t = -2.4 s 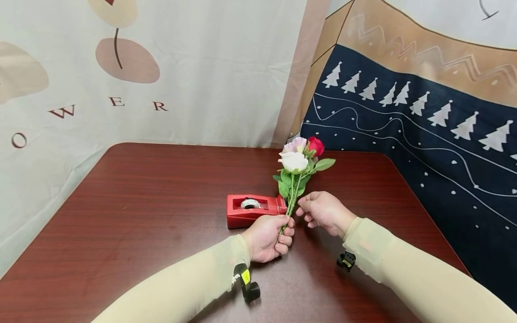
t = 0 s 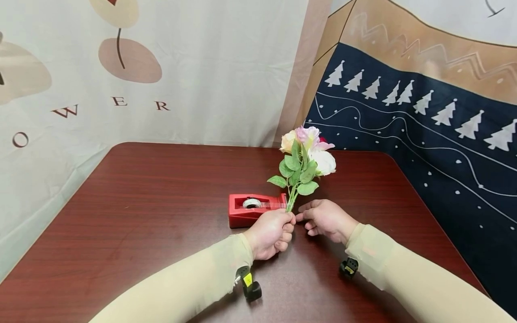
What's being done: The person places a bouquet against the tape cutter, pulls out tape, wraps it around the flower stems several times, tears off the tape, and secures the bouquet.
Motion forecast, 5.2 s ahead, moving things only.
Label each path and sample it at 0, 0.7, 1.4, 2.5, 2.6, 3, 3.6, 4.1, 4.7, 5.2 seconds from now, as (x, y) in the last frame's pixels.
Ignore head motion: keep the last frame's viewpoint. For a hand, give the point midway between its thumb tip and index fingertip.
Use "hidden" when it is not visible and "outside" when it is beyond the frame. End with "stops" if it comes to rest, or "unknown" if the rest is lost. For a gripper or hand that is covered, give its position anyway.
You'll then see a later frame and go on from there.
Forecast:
bouquet of artificial roses: (301, 169) (303, 170) (304, 168) (301, 167) (301, 167) (296, 166) (282, 167) stops
left hand: (286, 223) (288, 223) (287, 221) (287, 228) (288, 229) (272, 241) (243, 212) stops
right hand: (292, 215) (286, 216) (288, 218) (275, 215) (276, 216) (274, 211) (277, 213) (276, 214) (276, 212) (280, 210)

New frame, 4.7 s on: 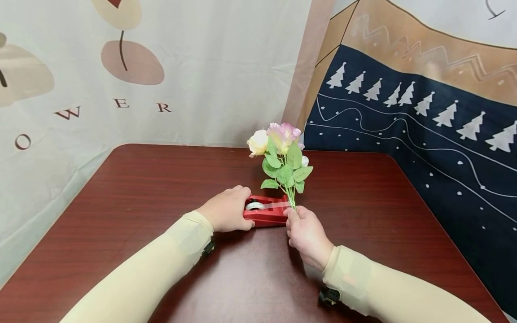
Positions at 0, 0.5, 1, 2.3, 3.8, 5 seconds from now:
bouquet of artificial roses: (284, 165) (282, 165) (282, 165) (283, 159) (276, 162) (273, 160)

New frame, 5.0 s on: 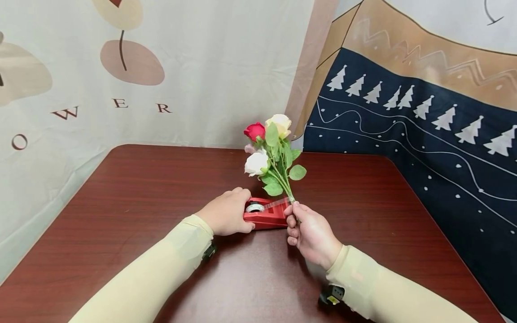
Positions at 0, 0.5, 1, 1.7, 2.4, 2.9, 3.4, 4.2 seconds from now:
bouquet of artificial roses: (275, 161) (274, 166) (277, 166) (276, 164) (280, 164) (277, 159) (281, 163) (291, 163)

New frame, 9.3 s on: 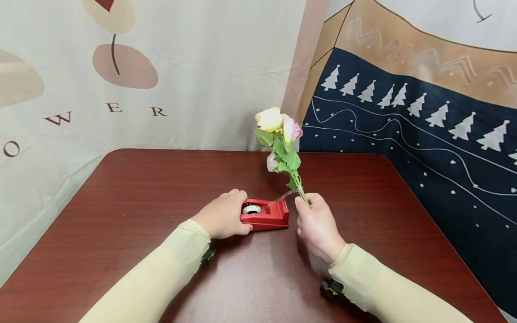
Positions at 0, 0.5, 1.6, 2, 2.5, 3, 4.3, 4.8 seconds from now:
bouquet of artificial roses: (284, 153) (282, 152) (290, 169) (284, 165) (282, 163) (284, 163) (274, 163) (276, 158)

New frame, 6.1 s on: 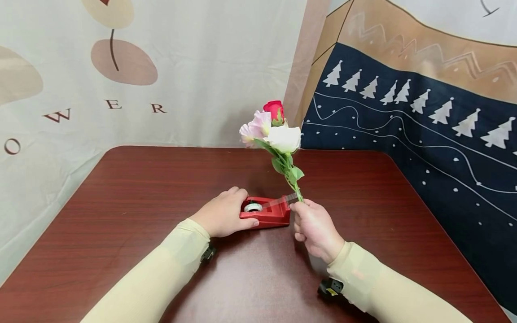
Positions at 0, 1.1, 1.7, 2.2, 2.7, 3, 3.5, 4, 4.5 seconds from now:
bouquet of artificial roses: (281, 153) (285, 152) (282, 152) (282, 152) (290, 153) (287, 153) (289, 154) (295, 159) (281, 151)
right hand: (287, 211) (286, 203) (289, 200) (287, 206) (286, 201) (288, 203) (284, 204) (287, 199) (290, 198)

